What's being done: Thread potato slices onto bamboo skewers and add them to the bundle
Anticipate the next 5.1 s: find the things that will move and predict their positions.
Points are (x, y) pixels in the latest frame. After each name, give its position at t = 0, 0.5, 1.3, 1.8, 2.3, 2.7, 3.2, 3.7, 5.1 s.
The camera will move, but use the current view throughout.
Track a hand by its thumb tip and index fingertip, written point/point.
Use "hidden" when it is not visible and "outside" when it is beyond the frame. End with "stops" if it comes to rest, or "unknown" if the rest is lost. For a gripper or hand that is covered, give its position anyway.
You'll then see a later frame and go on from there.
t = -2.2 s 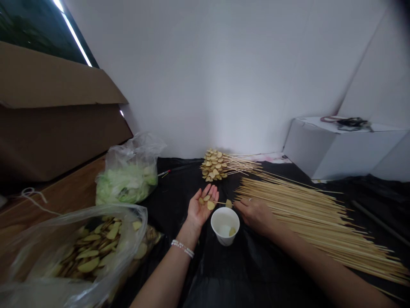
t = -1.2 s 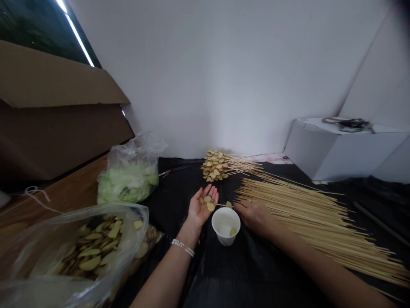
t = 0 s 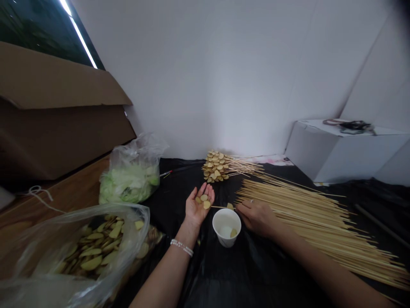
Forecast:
bamboo skewer with potato slice: (230, 207) (232, 202) (233, 199) (233, 197) (233, 198) (233, 199) (233, 200) (233, 202) (231, 198)
pale potato slice: (206, 204) (212, 200) (213, 191) (213, 190) (212, 190) (213, 191) (213, 193) (214, 194) (212, 191)
left hand: (198, 189)/(204, 184) (208, 189)/(215, 185) (211, 192)/(212, 186) (211, 191)/(210, 187) (211, 191)/(210, 186) (212, 191)/(211, 187) (214, 191)/(211, 189) (215, 193)/(213, 190) (212, 189)/(211, 190)
right hand: (240, 212)/(241, 214) (242, 207)/(241, 208) (244, 204)/(241, 205) (243, 203)/(241, 203) (244, 203)/(241, 205) (247, 206)/(240, 203) (245, 207)/(240, 206) (244, 207)/(241, 209) (247, 204)/(244, 207)

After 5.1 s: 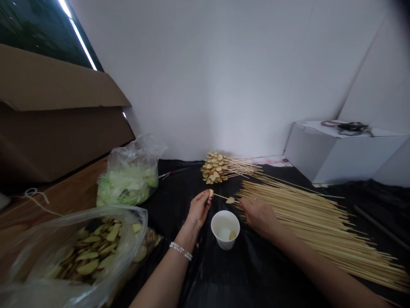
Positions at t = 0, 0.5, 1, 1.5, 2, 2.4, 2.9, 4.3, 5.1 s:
right hand: (246, 206)/(243, 209) (246, 210)/(243, 212) (244, 208)/(242, 211) (242, 205)/(241, 210) (241, 205)/(241, 210) (238, 205)/(240, 212) (243, 205)/(243, 210) (240, 205)/(240, 212) (240, 208)/(240, 215)

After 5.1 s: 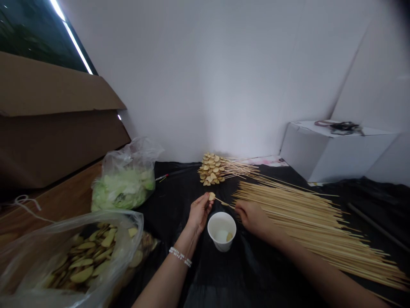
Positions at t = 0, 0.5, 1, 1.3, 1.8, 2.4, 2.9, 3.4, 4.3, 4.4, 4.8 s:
pale potato slice: (211, 196) (212, 197) (218, 199) (218, 198) (221, 193) (218, 198) (218, 198) (217, 199) stops
small potato slice: hidden hidden hidden hidden (208, 202) (205, 201) (203, 200) (203, 199) (202, 193) stops
left hand: (210, 193)/(211, 195) (211, 193)/(212, 195) (218, 196)/(218, 200) (217, 195)/(217, 200) (201, 191)/(211, 189) (206, 199)/(206, 189) (202, 198)/(206, 190) (203, 196)/(203, 191) stops

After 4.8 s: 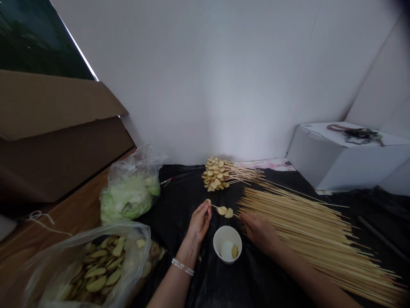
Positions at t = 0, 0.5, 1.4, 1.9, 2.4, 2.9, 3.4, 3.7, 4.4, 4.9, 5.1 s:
bamboo skewer with potato slice: (229, 213) (229, 212) (230, 213) (230, 214) (229, 215) (229, 215) (229, 214) (229, 214) (232, 206) (257, 172) (236, 165)
pale potato slice: (222, 210) (221, 209) (223, 210) (223, 211) (223, 211) (222, 211) (222, 210) (222, 210) (225, 202) (253, 169) hidden
small potato slice: (208, 202) (209, 202) (211, 203) (212, 202) (213, 204) (214, 204) (214, 204) (214, 204) (217, 197) (249, 167) hidden
left hand: (208, 205)/(207, 201) (210, 204)/(208, 202) (211, 203)/(210, 203) (212, 203)/(210, 202) (212, 204)/(213, 204) (214, 205)/(215, 206) (216, 205)/(217, 208) (217, 205)/(218, 209) (206, 200)/(215, 205) stops
right hand: (243, 220)/(241, 224) (243, 219)/(240, 224) (243, 220)/(240, 224) (243, 220)/(241, 226) (245, 222)/(241, 227) (241, 222)/(241, 229) (241, 220)/(240, 228) (241, 221)/(239, 228) (243, 214)/(239, 215) (265, 176)/(262, 177) (244, 166)/(241, 167)

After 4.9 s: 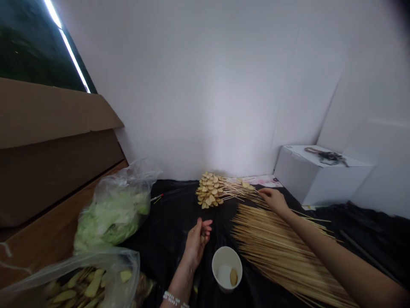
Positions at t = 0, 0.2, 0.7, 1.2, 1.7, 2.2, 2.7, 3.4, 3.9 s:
bamboo skewer with potato slice: (252, 188) (231, 181) (224, 180) hidden hidden hidden hidden hidden hidden
left hand: (203, 217)/(211, 222) (202, 218)/(210, 221) (201, 217)/(208, 220) (202, 219)/(208, 218) (202, 219)/(208, 216) (202, 219)/(208, 217) (202, 219)/(208, 216) (202, 237)/(201, 211) (202, 224)/(202, 211)
right hand: (259, 192)/(256, 194) (238, 182)/(236, 183) (228, 178)/(228, 177) (264, 208)/(260, 209) (285, 209)/(280, 210) (267, 206)/(265, 209) (262, 207)/(255, 203) (262, 233)/(256, 230) (261, 234)/(258, 235)

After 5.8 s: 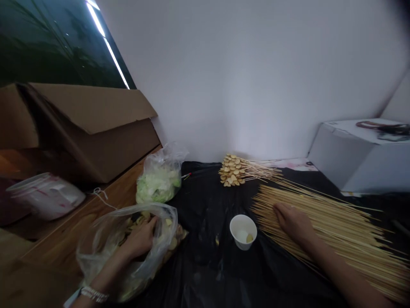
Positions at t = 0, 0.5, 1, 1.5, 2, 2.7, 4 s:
handful of potato slices: hidden (151, 227) (153, 225) (150, 222) (145, 203) (237, 203) (250, 235)
right hand: (275, 210)/(275, 213) (275, 209)/(274, 211) (275, 209)/(274, 211) (276, 209)/(274, 211) (276, 207)/(273, 208) (252, 201)/(247, 203) (265, 202)/(261, 207)

